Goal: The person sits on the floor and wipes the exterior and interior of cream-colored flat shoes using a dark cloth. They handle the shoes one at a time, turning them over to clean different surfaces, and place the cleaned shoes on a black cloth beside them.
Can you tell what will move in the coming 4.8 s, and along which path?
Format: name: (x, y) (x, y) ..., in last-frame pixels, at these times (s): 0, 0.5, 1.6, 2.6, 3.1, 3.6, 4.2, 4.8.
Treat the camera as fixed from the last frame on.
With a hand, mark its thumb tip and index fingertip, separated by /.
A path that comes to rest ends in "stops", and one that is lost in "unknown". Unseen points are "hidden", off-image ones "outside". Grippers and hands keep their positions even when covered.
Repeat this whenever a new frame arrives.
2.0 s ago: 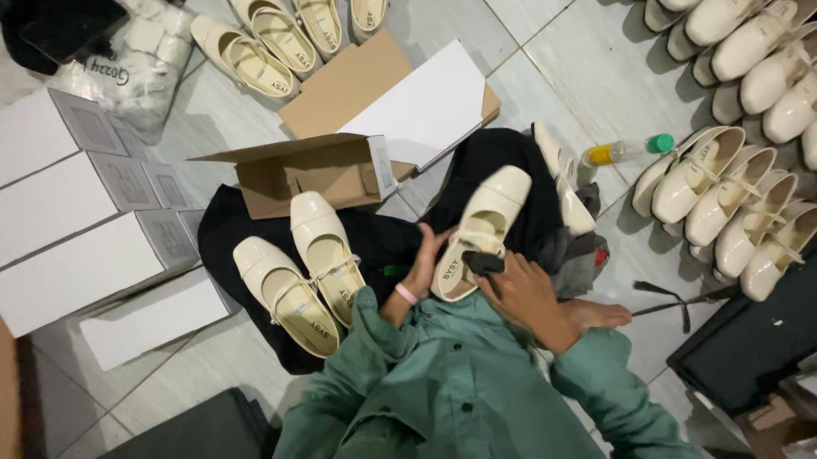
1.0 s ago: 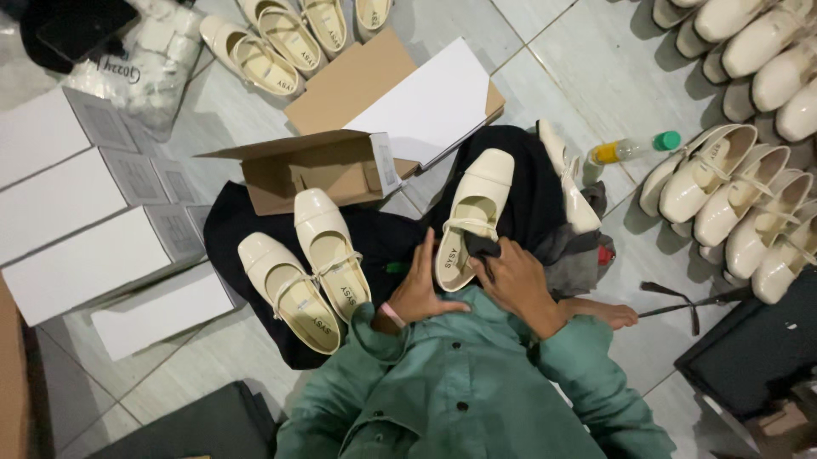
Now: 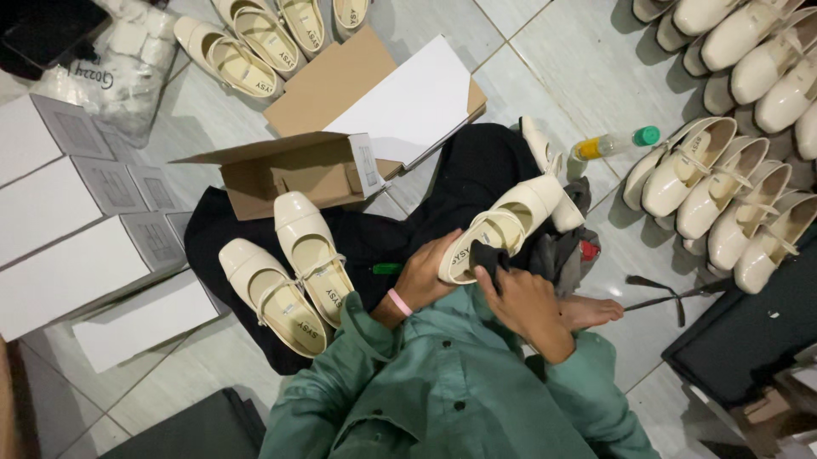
dark gray wiping cloth: (553, 255) (558, 255) (562, 257) (598, 256) (597, 222) (593, 218) (601, 216) (591, 212)
clear plastic bottle with green cap: (614, 144) (614, 144) (614, 144) (614, 144) (624, 144) (638, 159) (719, 190) (694, 185)
right hand: (480, 274)/(498, 282) (482, 267)/(497, 274) (483, 265)/(493, 271) (675, 220)/(662, 223) (628, 145)/(666, 145) (662, 157)/(654, 156) (718, 189)/(707, 173) (699, 177)/(685, 153)

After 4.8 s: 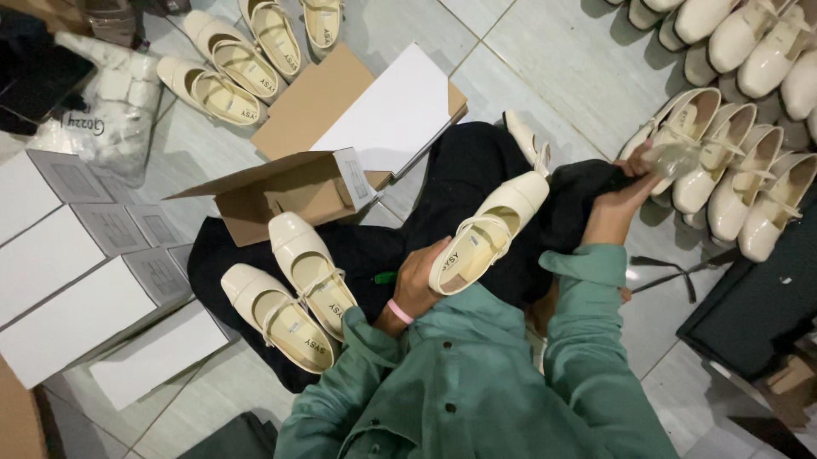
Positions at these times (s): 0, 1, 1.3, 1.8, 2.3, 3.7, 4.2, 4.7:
dark gray wiping cloth: (577, 198) (567, 202) (553, 242) stops
clear plastic bottle with green cap: (671, 161) (589, 129) (597, 125) stops
left hand: (459, 270)/(446, 235) (460, 276)/(442, 235) (467, 280)/(450, 240) (464, 281)/(446, 240) (463, 280)/(445, 242) (459, 282)/(445, 243) stops
right hand: (681, 151)/(664, 128) (604, 132)/(617, 140) (490, 282)/(492, 267) (482, 272)/(487, 263) (474, 269)/(483, 263) (475, 270)/(481, 264) (471, 270)/(479, 266) (471, 268)/(471, 255)

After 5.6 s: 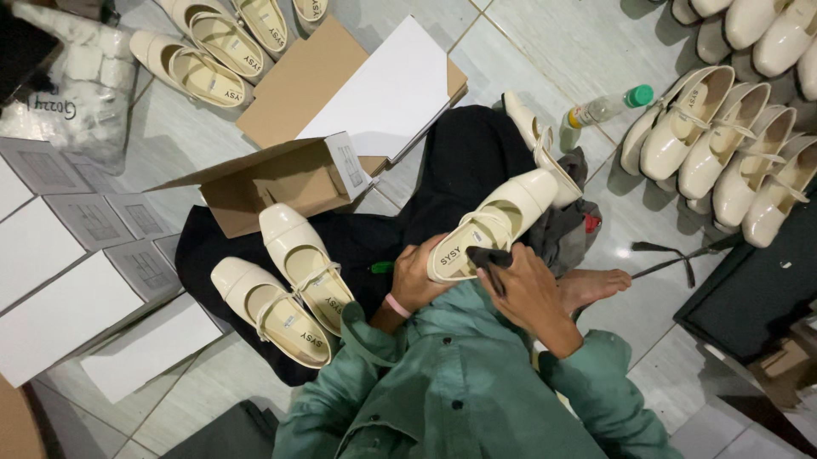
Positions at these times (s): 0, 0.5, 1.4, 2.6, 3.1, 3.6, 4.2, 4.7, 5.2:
right hand: (477, 267)/(480, 258) (487, 273)/(494, 271) (566, 256)/(554, 264) (487, 243)/(508, 254) (550, 247)/(550, 255) (505, 241)/(516, 244) (503, 252)/(522, 264) (496, 262)/(515, 263) (494, 249)/(517, 263)

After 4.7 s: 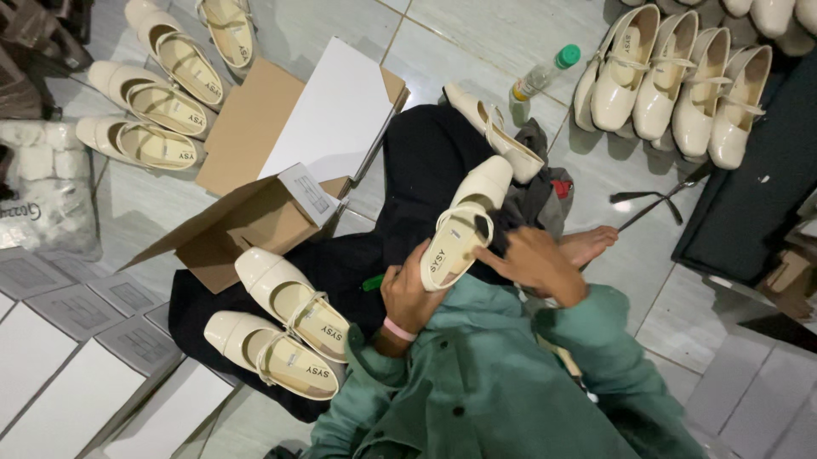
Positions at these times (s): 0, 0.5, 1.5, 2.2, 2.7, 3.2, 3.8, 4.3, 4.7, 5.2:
cream flat shoe with strap: (466, 222) (463, 216) (463, 216) (366, 240) (387, 255) (380, 239) stops
cream flat shoe with strap: (493, 131) (493, 131) (493, 131) (493, 131) (493, 131) (523, 120) (531, 133) (541, 86) (440, 179) (431, 193)
dark gray wiping cloth: (527, 208) (523, 206) (531, 218) (547, 279) (592, 170) (592, 152) (612, 148) (589, 170) (554, 178) (523, 153)
clear plastic bottle with green cap: (543, 75) (543, 75) (543, 75) (543, 75) (543, 75) (583, 80) (688, 74) (715, 127) (624, 110) (517, 107)
left hand: (453, 274)/(426, 240) (448, 275)/(428, 240) (447, 274)/(424, 245) (399, 299)/(364, 284) (445, 298)/(405, 267) (562, 165)/(557, 148) (571, 154)/(540, 157) (576, 150)/(543, 89) (366, 202)/(428, 146) (378, 208)/(416, 166)
right hand: (477, 252)/(497, 248) (472, 240)/(499, 247) (506, 262)/(534, 254) (598, 435)/(595, 406) (607, 87)/(635, 79) (583, 82)/(601, 68) (743, 71)/(709, 77) (707, 121)/(688, 100) (643, 101)/(623, 97) (531, 90)/(545, 88)

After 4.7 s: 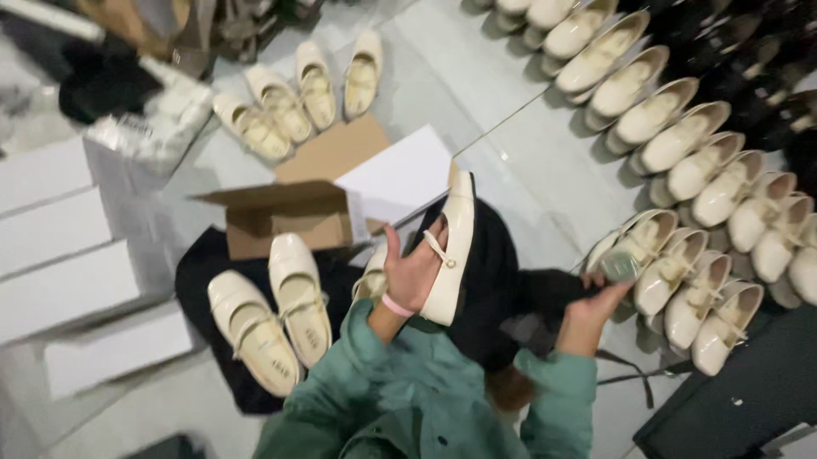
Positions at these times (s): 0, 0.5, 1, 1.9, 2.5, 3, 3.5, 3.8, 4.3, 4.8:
cream flat shoe with strap: (451, 247) (434, 256) (435, 252) (442, 253) (442, 254) (446, 257) (448, 255) (443, 257) (441, 258) (439, 251)
dark gray wiping cloth: (543, 300) (525, 265) (495, 269) (482, 253) (497, 268) (518, 290) stops
clear plastic bottle with green cap: (618, 266) (532, 224) (543, 216) stops
left hand: (388, 229)/(455, 214) (392, 243)/(437, 229) (400, 244)/(439, 230) (414, 251)/(443, 232) (410, 248)/(442, 233) (411, 249)/(447, 237) (412, 248)/(447, 240) (409, 246)/(441, 236) (405, 241)/(443, 233) (404, 239)/(440, 229)
right hand: (635, 268)/(620, 258) (549, 218)/(561, 222) (474, 271)/(486, 264) (470, 269)/(475, 259) (466, 288)/(464, 279) (453, 323)/(463, 316) (448, 353)/(441, 340) (454, 330)/(459, 322) (455, 325)/(455, 316) (471, 346)/(452, 331)

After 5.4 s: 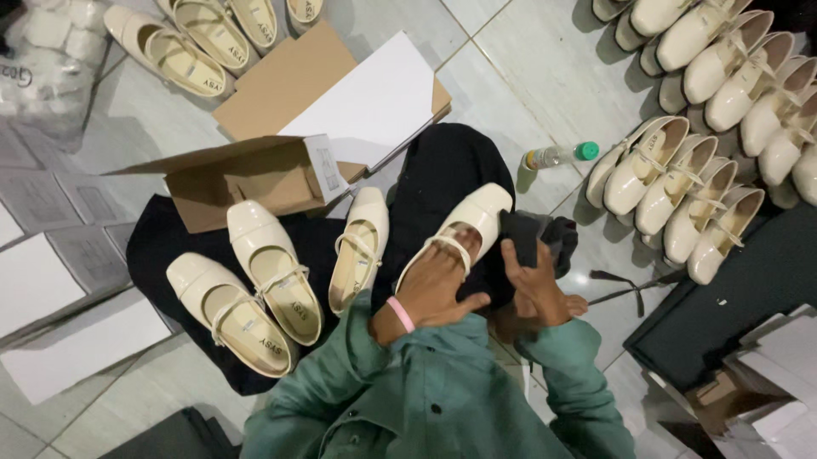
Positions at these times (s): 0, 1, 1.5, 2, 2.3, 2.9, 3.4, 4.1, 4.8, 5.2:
cream flat shoe with strap: (458, 236) (468, 267) (453, 250) (447, 249) (450, 245) (442, 245) (445, 251) (458, 262) (456, 277) (446, 271)
dark gray wiping cloth: (536, 238) (534, 239) (540, 225) (539, 219) (539, 218) (545, 220) (537, 240) (535, 239) (545, 243) (558, 222)
left hand: (486, 294)/(473, 234) (437, 254)/(445, 232) (474, 286)/(442, 206) (427, 243)/(442, 203) (428, 246)/(447, 206) (454, 269)/(432, 202) (452, 263)/(449, 202) (460, 270)/(456, 249) (458, 281)/(454, 245) (450, 273)/(437, 212)
right hand: (510, 242)/(512, 238) (483, 243)/(490, 229) (484, 221)/(485, 214) (472, 256)/(488, 243) (471, 268)/(494, 256) (472, 214)/(478, 198) (464, 234)/(474, 218) (481, 244)/(497, 236) (469, 260)/(481, 248) (471, 266)/(495, 243)

